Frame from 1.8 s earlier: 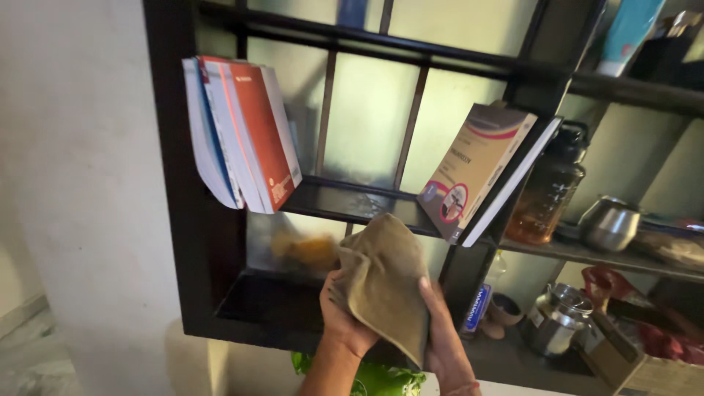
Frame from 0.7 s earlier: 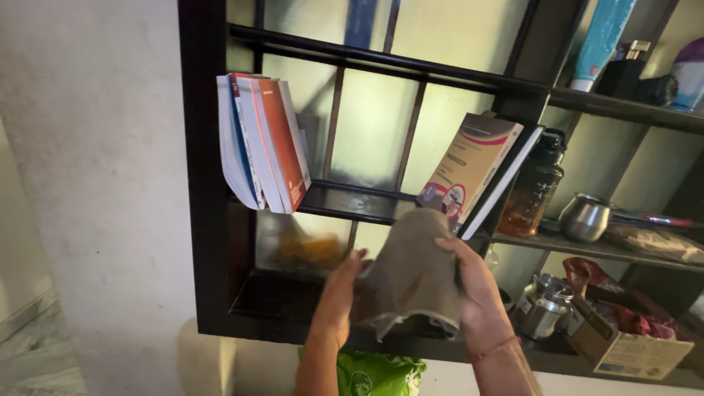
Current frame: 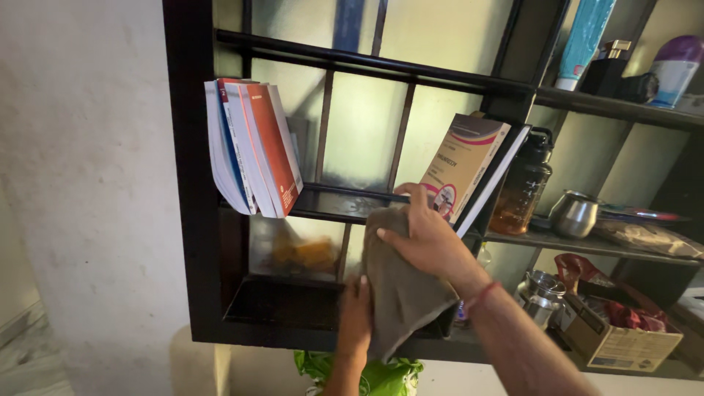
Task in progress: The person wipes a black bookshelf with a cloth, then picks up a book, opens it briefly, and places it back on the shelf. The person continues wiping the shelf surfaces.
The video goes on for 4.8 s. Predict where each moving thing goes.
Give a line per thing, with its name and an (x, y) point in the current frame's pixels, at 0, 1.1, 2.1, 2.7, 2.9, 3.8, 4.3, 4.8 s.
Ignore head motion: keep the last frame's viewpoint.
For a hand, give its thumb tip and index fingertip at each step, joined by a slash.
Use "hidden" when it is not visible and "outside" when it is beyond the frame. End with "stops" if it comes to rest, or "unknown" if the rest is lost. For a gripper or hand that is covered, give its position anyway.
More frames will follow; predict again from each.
grey-brown cloth: (403, 280) (370, 297) (420, 305) (407, 296) (394, 283) (369, 263) (354, 201) (339, 190)
left hand: (361, 274)/(356, 271) (315, 284)/(348, 255) (385, 289)/(394, 281) (383, 297)/(394, 289) (378, 298)/(387, 281) (367, 271)/(363, 253) (364, 220)/(355, 190) (362, 209)/(341, 204)
right hand: (382, 231)/(402, 191) (372, 262)/(407, 223) (421, 278)/(416, 272) (429, 243)/(440, 221) (439, 267)/(439, 255) (465, 259)/(451, 260) (383, 249)/(398, 211) (376, 249)/(396, 214)

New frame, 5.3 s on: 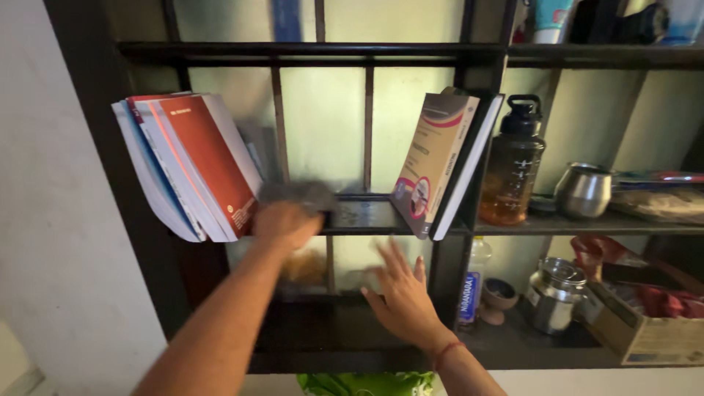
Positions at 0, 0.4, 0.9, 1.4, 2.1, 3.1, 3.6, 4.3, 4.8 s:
grey-brown cloth: (299, 198) (328, 213) (315, 215) (312, 209) (312, 212) (310, 210) (293, 216) (304, 216) (315, 210)
left hand: (321, 219)/(301, 225) (335, 230)/(330, 211) (326, 237)/(321, 213) (334, 231)/(321, 210) (335, 238)/(318, 208) (331, 235)/(318, 203) (316, 246)/(306, 210) (331, 236)/(314, 210) (338, 231)/(324, 204)
right hand: (367, 293)/(367, 277) (381, 291)/(381, 287) (398, 282)/(402, 273) (412, 275)/(421, 262) (393, 305)/(400, 282) (288, 131)/(289, 88) (292, 122)/(298, 78) (314, 105)/(325, 78) (324, 181)/(330, 146)

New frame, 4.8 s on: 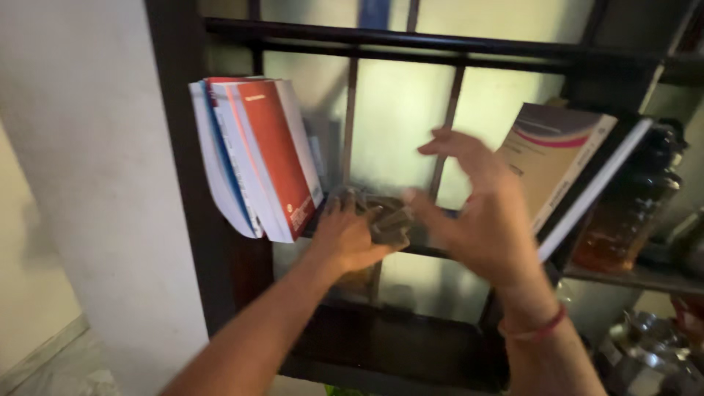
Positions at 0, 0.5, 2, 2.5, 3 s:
grey-brown cloth: (374, 217) (374, 219) (366, 223) (357, 218) (359, 218)
left hand: (399, 245)/(383, 211) (388, 248)/(379, 211) (395, 245)/(383, 220) (387, 244)/(346, 213) (387, 246)/(358, 215)
right hand: (412, 197)/(427, 157) (412, 230)/(430, 204) (431, 277)/(451, 256) (433, 280)/(451, 260) (435, 284)/(450, 265)

